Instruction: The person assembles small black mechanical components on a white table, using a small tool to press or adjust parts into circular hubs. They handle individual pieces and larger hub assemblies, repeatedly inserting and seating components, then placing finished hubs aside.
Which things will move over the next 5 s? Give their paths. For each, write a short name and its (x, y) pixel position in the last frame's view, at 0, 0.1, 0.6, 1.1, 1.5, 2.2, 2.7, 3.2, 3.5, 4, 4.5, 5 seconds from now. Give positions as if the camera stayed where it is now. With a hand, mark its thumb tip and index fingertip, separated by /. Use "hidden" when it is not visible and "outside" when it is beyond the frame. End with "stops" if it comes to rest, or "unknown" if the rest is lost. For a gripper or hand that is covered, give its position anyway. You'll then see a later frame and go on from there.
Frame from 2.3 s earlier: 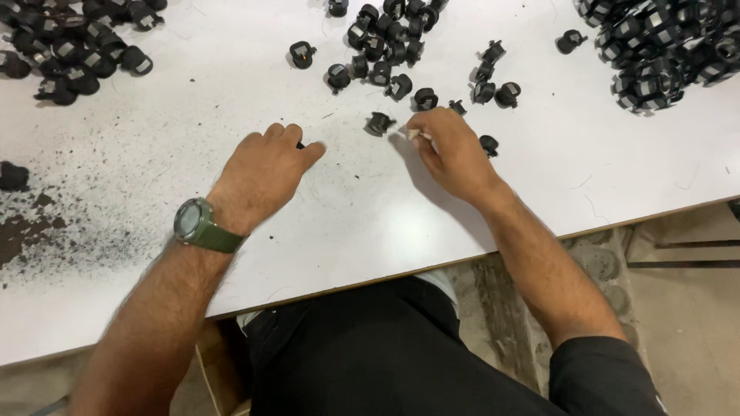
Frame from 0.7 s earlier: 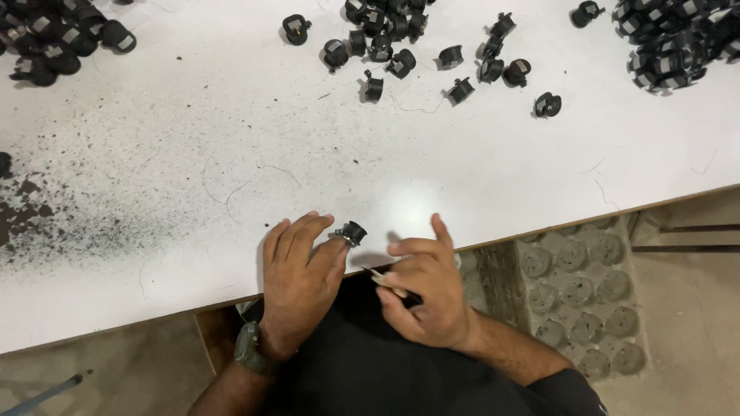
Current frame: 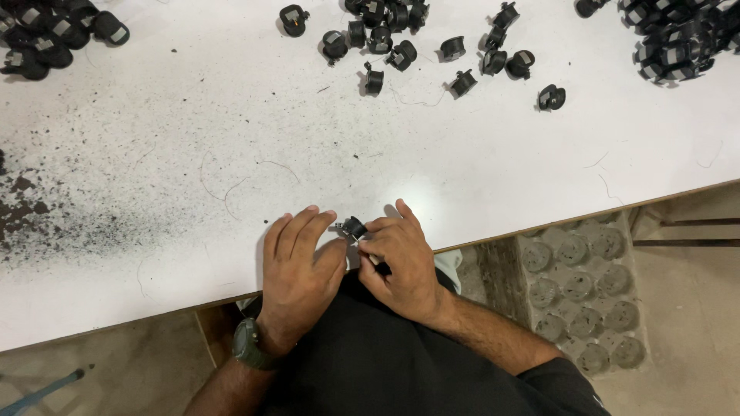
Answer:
small blade tool with taped handle: (372, 258) (371, 260) (365, 265) (372, 231) (377, 203) (364, 208) (352, 210) (346, 216) (346, 224) (375, 221) (391, 243) (413, 197)
small black bobbin: (353, 228) (351, 231) (344, 232) (350, 227) (357, 222) (344, 227) (324, 228) (317, 238) (316, 250) (365, 246) (391, 206) (399, 181)
left hand: (341, 248)/(340, 244) (345, 247)/(343, 245) (336, 246)/(335, 241) (337, 244)/(338, 233) (342, 232)/(350, 216) (334, 233)/(336, 225) (312, 239)/(312, 229) (309, 244)/(309, 235) (308, 259)/(309, 249) (339, 247)/(334, 250) (363, 225)/(357, 225) (374, 220)/(372, 215)
right hand: (363, 256)/(363, 247) (360, 259)/(361, 251) (357, 263)/(357, 258) (363, 259)/(357, 253) (358, 243)/(366, 213) (349, 246)/(355, 224) (338, 249)/(346, 226) (332, 255)/(339, 232) (332, 263)/(339, 239) (365, 258)/(370, 235) (382, 244)/(386, 232) (392, 211)/(393, 202)

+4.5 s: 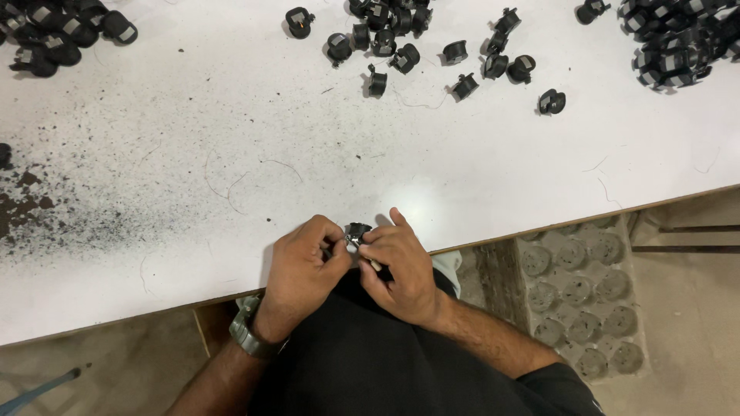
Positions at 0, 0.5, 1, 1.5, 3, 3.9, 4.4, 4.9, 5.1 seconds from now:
small blade tool with taped handle: (371, 261) (395, 214) (419, 166) (393, 171) (351, 217) (338, 232) (334, 231) (331, 237) (351, 232)
small black bobbin: (357, 233) (368, 207) outside stops
round black hub with metal centre: hidden hidden hidden (113, 170) (287, 220) (305, 222) (305, 225) (302, 226) (299, 228)
round black hub with metal centre: hidden hidden hidden (10, 122) (278, 86) stops
left hand: (343, 241)/(337, 241) (354, 236)/(352, 231) outside (51, 106)/outside (306, 269)/(279, 221) (309, 229)/(305, 216) (311, 225)/(304, 221) (312, 229)/(307, 222) (300, 229)/(287, 202)
right hand: (363, 261)/(365, 250) (375, 227)/(374, 219) (416, 174)/(425, 157) (389, 179)/(394, 161) (349, 224)/(355, 210) (329, 233)/(329, 221) (327, 234)/(327, 221) (324, 238)/(321, 225) (339, 230)/(340, 217)

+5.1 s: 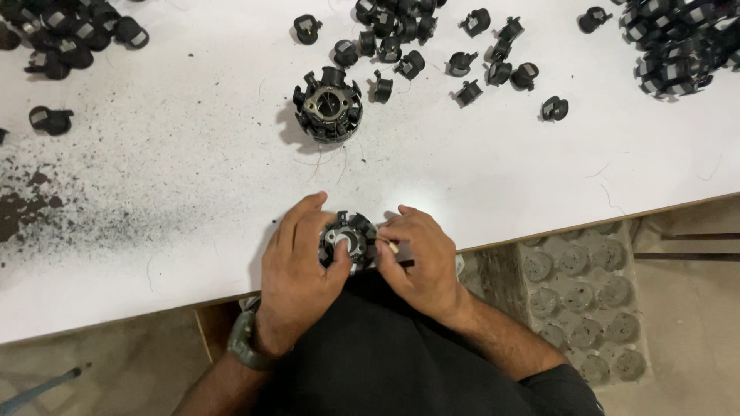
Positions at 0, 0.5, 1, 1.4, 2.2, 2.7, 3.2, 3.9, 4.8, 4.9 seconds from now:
small blade tool with taped handle: (390, 245) (379, 245) (366, 254) (363, 255) (378, 259) (404, 228) (371, 250) (449, 167) (365, 251) (360, 253)
round black hub with metal centre: (346, 242) (343, 245) (341, 248) (340, 250) (351, 252) (351, 252) (353, 243) (445, 150) (438, 159) (438, 159)
round black hub with metal centre: (327, 104) (327, 104) (327, 104) (327, 104) (327, 104) (327, 104) (327, 104) (312, 106) (325, 243) (327, 245)
left hand: (341, 242)/(329, 216) (330, 246)/(332, 234) (330, 238)/(330, 226) (324, 247)/(323, 242) (331, 242)/(330, 229) (345, 246)/(359, 218) (310, 202)/(310, 199) (338, 139)/(295, 69) (335, 249)/(328, 233) (333, 247)/(326, 235)
right hand: (377, 243)/(381, 231) (369, 244)/(372, 234) (355, 253)/(356, 244) (351, 255)/(354, 245) (366, 251)/(369, 242) (404, 234)/(412, 225) (368, 258)/(371, 255) (443, 169)/(448, 158) (360, 255)/(364, 243) (354, 258)/(357, 244)

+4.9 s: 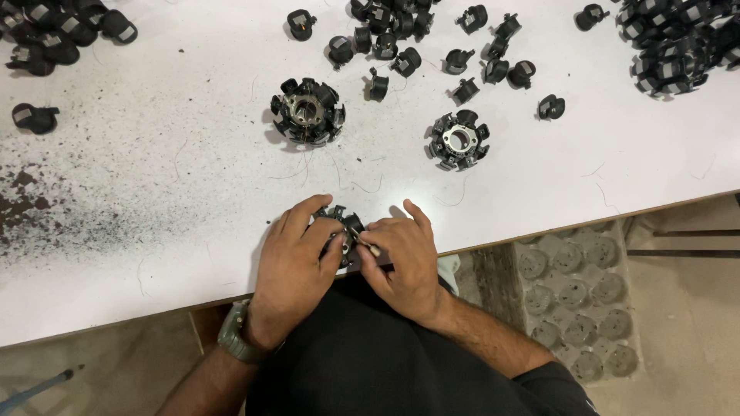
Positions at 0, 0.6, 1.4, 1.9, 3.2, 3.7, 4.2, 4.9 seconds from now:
small blade tool with taped handle: (369, 245) (368, 247) (363, 248) (375, 245) (363, 244) (363, 238) (360, 249) (352, 256)
round black hub with metal centre: (335, 237) (338, 241) (340, 242) (341, 245) (328, 249) (326, 250) (329, 250) (334, 249)
left hand: (341, 239)/(334, 227) (344, 245)/(341, 237) (343, 242)/(339, 239) (335, 235)/(331, 216) (321, 242)/(323, 227) (319, 252)/(320, 235) (318, 238)/(318, 226) (320, 255)/(318, 243)
right hand: (362, 250)/(366, 236) (358, 247)/(359, 236) (357, 250)/(358, 239) (363, 243)/(368, 235) (351, 246)/(355, 238) (350, 241)/(354, 231) (347, 248)/(351, 239) (342, 256)/(347, 247)

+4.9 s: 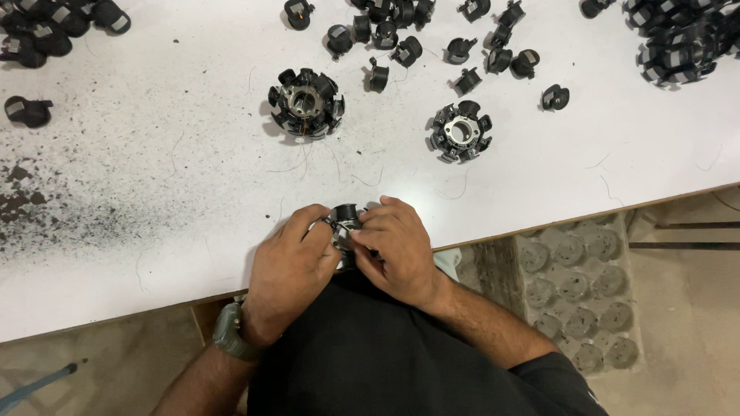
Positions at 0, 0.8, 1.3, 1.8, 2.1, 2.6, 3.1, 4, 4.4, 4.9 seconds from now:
small blade tool with taped handle: (361, 243) (409, 196) (438, 168) (380, 200) (363, 213) (360, 224) (355, 229) (355, 225) (348, 228) (358, 222)
round black hub with metal centre: (342, 236) (348, 230) (416, 167) (421, 157) stops
round black hub with metal centre: (305, 102) (305, 102) (305, 92) (322, 211) (318, 210) (323, 213) (322, 217) (321, 220) stops
left hand: (328, 242)/(326, 230) (331, 235)/(331, 223) (330, 128)/(289, 27) (350, 247)/(318, 198) (316, 220)/(306, 222) (334, 218)/(335, 201) (328, 221)/(322, 211) (329, 222)/(322, 218) (327, 220)/(322, 217) (313, 211)/(310, 197)
right hand: (350, 243)/(355, 233) (356, 237)/(357, 230) (423, 168)/(427, 162) (382, 208)/(389, 198) (352, 212)/(352, 205) (352, 225)/(355, 213) (347, 231)/(349, 217) (345, 228)/(348, 216) (344, 229)/(341, 217) (346, 221)/(350, 213)

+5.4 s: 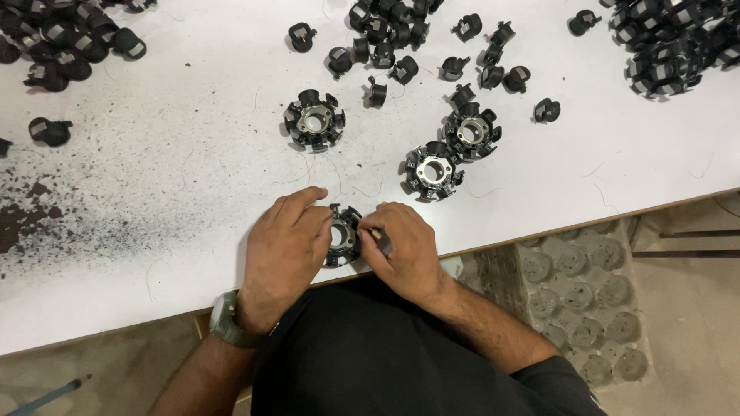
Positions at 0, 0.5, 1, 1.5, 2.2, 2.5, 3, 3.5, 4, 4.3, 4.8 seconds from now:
small blade tool with taped handle: (373, 232) (369, 243) (363, 241) (397, 213) (442, 175) (423, 193) (356, 238) (358, 242) (353, 239) (361, 240) (352, 241)
round black hub with metal centre: (335, 235) (340, 237) (342, 239) (343, 240) (423, 176) stops
round black hub with metal centre: (313, 120) (313, 120) (313, 120) (313, 120) (327, 190) (321, 227) (324, 229) (327, 233) stops
left hand: (329, 223)/(326, 214) (333, 229)/(328, 219) (325, 234)/(322, 229) (330, 239)/(325, 229) (342, 222)/(319, 141) (336, 252)/(328, 212) (325, 232)/(322, 222) (325, 237)/(323, 230) (334, 237)/(329, 232) (331, 236)/(324, 236) (327, 235)/(323, 233)
right hand: (362, 234)/(366, 225) (358, 242)/(359, 232) (353, 245)/(354, 232) (353, 247)/(349, 233) (430, 174)/(436, 166) (418, 193)/(423, 184) (349, 241)/(349, 227) stops

